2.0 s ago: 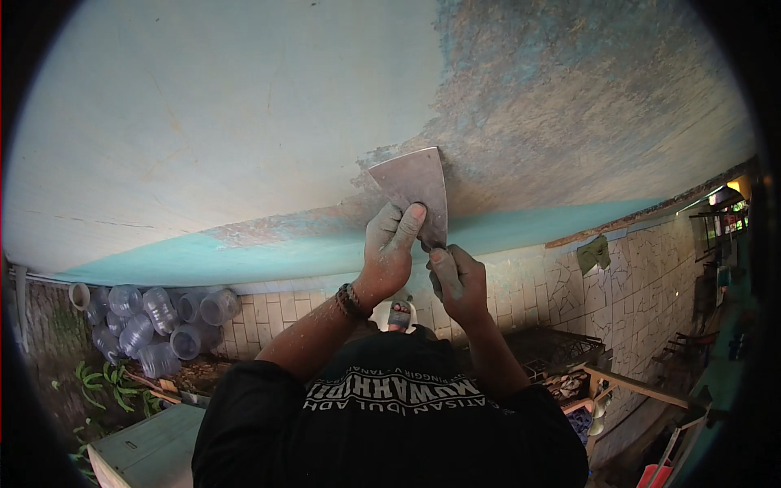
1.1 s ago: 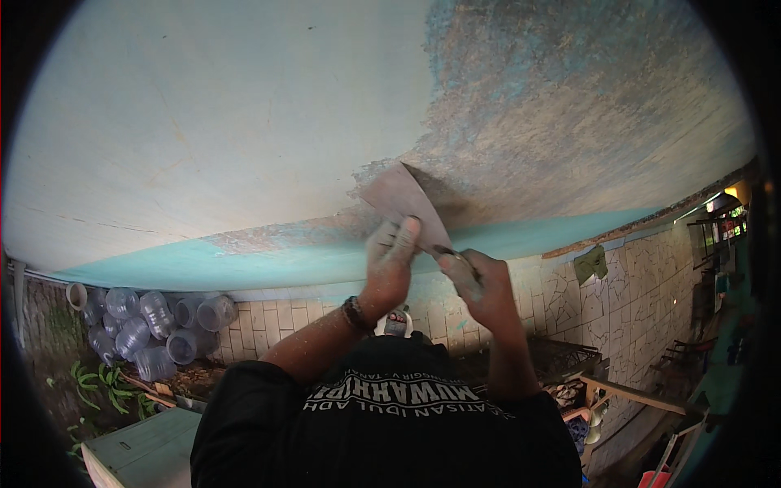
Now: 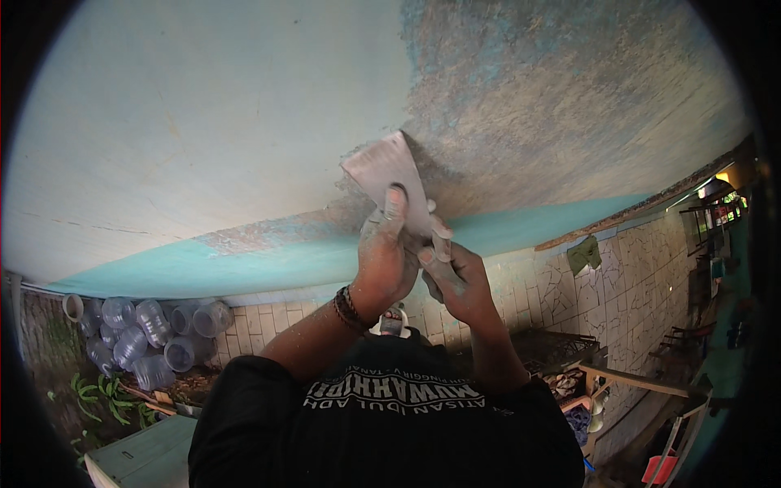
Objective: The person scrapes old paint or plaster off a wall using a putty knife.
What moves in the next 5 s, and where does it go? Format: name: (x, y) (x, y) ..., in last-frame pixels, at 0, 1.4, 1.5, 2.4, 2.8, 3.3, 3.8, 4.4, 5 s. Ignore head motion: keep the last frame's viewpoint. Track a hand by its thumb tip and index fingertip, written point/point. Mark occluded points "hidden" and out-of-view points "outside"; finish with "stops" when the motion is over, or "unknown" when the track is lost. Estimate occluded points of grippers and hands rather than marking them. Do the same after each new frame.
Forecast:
metal putty knife with pale wooden handle: (399, 187) (408, 169) (410, 177) (403, 183) (402, 189) (404, 192) (381, 181) (384, 183) (393, 179)
left hand: (386, 190)/(427, 205) (443, 209)/(456, 187) (442, 205)/(457, 183) (435, 215)/(448, 198) (432, 220)/(445, 203) (437, 222)/(445, 207) (421, 217)/(425, 202) (418, 219)/(424, 208) (425, 222)/(427, 210)
right hand: (424, 256)/(418, 256) (464, 245)/(456, 227) (466, 247)/(457, 228) (450, 246)/(445, 229) (449, 247)/(444, 231) (451, 253)/(446, 236) (433, 248)/(430, 229) (434, 249)/(427, 232) (436, 249)/(427, 235)

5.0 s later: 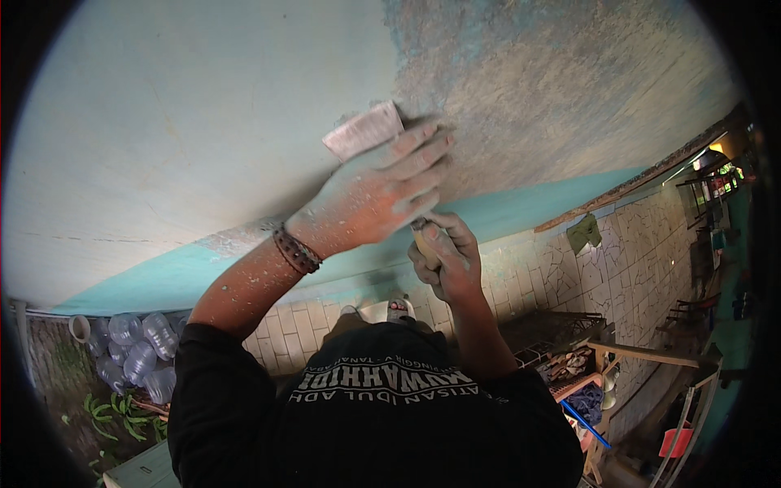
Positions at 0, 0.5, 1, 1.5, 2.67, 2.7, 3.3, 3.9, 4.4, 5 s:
metal putty knife with pale wooden handle: (384, 165) (389, 165) (392, 172) (403, 141) (412, 154) (416, 137) (434, 143) (415, 138) (408, 112) (431, 115)
left hand: (420, 203)/(421, 192) (422, 200)/(428, 186) (416, 204)/(426, 195) (429, 185)/(435, 172) (433, 183)/(442, 170) (439, 177)/(447, 163) (443, 186)/(453, 173) (434, 180)/(445, 165) (435, 166)/(443, 155) (445, 170)/(447, 159)
right hand: (433, 230)/(423, 217) (431, 229)/(420, 218) (431, 234)/(422, 218) (439, 223)/(427, 208) (454, 224)/(441, 206) (458, 217)/(444, 200) (470, 213)/(457, 198) (459, 208)/(451, 187) (471, 191)/(461, 171) (477, 197)/(463, 179)

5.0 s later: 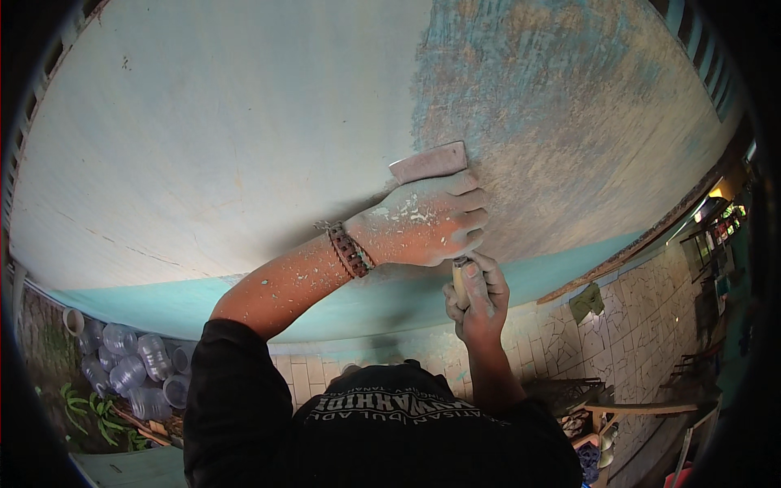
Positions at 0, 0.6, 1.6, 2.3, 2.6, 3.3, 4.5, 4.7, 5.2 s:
metal putty knife with pale wooden handle: (442, 199) (443, 195) (463, 182) (433, 203) (429, 196) (439, 192) (442, 162) (441, 187) (446, 151)
left hand: (449, 244)/(451, 236) (448, 241)/(452, 233) (456, 231)/(473, 219) (429, 250)/(437, 236) (428, 247)/(435, 229) (433, 243)/(443, 229) (438, 217)/(450, 205) (434, 234)/(446, 221) (437, 211)/(446, 192)
right hand: (474, 267)/(464, 252) (472, 264)/(459, 251) (484, 263)/(473, 245) (448, 281)/(440, 263) (444, 274)/(436, 256) (457, 270)/(446, 248) (468, 258)/(452, 211) (460, 270)/(447, 231) (471, 249)/(447, 205)

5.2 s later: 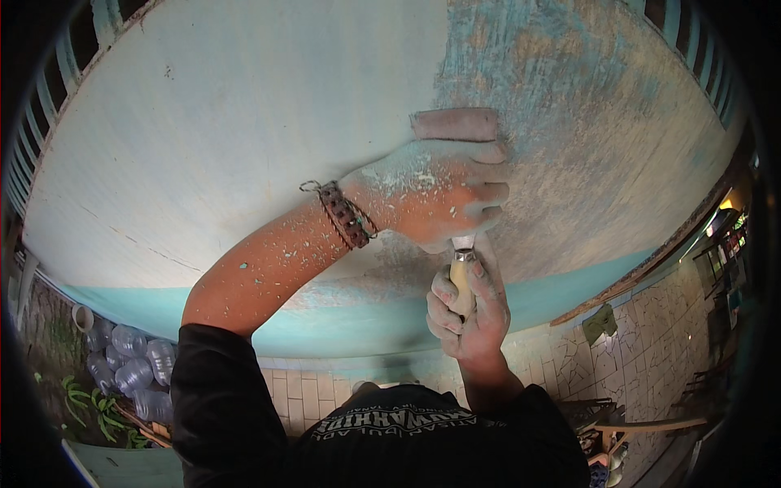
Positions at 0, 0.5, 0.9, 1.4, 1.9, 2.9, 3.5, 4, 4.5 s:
metal putty knife with pale wooden handle: (459, 173) (463, 189) (472, 182) (476, 177) (482, 173) (468, 177) (463, 201) (464, 186) (447, 208)
left hand: (451, 229)/(458, 210) (453, 237)/(461, 225) (462, 212)/(475, 202) (467, 225)/(466, 215) (457, 216)/(482, 206) (456, 224)/(471, 208) (446, 244)/(463, 229) (444, 239)/(464, 221) (425, 249)/(459, 231)
right hand: (481, 262)/(460, 223) (477, 270)/(462, 234) (486, 263)/(469, 233) (482, 264)/(462, 255) (491, 259)/(472, 245) (479, 262)/(457, 234) (473, 273)/(453, 246) (473, 269)/(452, 240) (456, 275)/(436, 252)

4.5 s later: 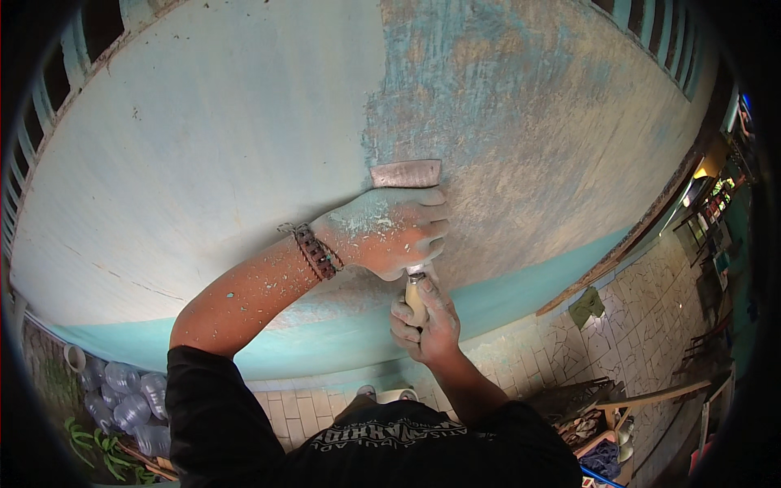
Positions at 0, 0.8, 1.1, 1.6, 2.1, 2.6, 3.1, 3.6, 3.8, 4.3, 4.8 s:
metal putty knife with pale wooden handle: (411, 212) (410, 181) (403, 177) (406, 180) (401, 195) (396, 137) (391, 227) (412, 230) (426, 239) (402, 284) (401, 286)
left hand: (393, 255)/(425, 234) (400, 238)/(428, 215) (396, 237)/(432, 209) (403, 237)/(430, 209) (393, 244)/(425, 220) (399, 157)/(433, 103) (315, 207)/(323, 156) (224, 187)/(167, 162) (300, 313)/(261, 288) (316, 385)/(316, 380) (369, 328)/(376, 320)
right hand: (426, 277)/(406, 256) (433, 259)/(408, 244) (429, 253)/(404, 233) (431, 258)/(406, 234) (420, 268)/(400, 253) (422, 221)/(404, 200) (411, 298)/(397, 285) (421, 301)/(411, 286) (431, 313)/(431, 282) (438, 323)/(435, 304) (437, 315)/(433, 301)

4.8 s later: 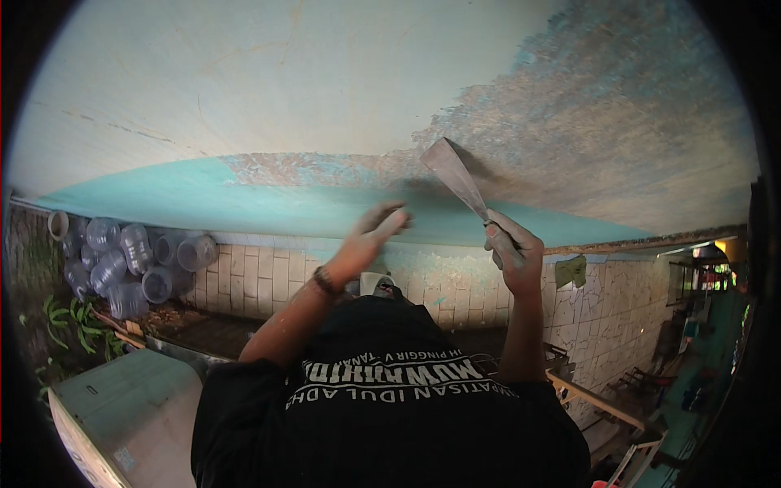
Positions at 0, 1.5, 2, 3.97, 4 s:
metal putty knife with pale wooden handle: (456, 178) (432, 181) (434, 183) (458, 174) (453, 169)
left hand: (399, 214)/(405, 205) (430, 184)/(442, 192) (433, 191)/(443, 201) (451, 174)/(463, 183) (451, 172)/(462, 181)
right hand: (486, 229)/(486, 211) (463, 222)/(462, 206) (466, 233)/(464, 217) (492, 233)/(490, 217) (492, 234)/(490, 218)

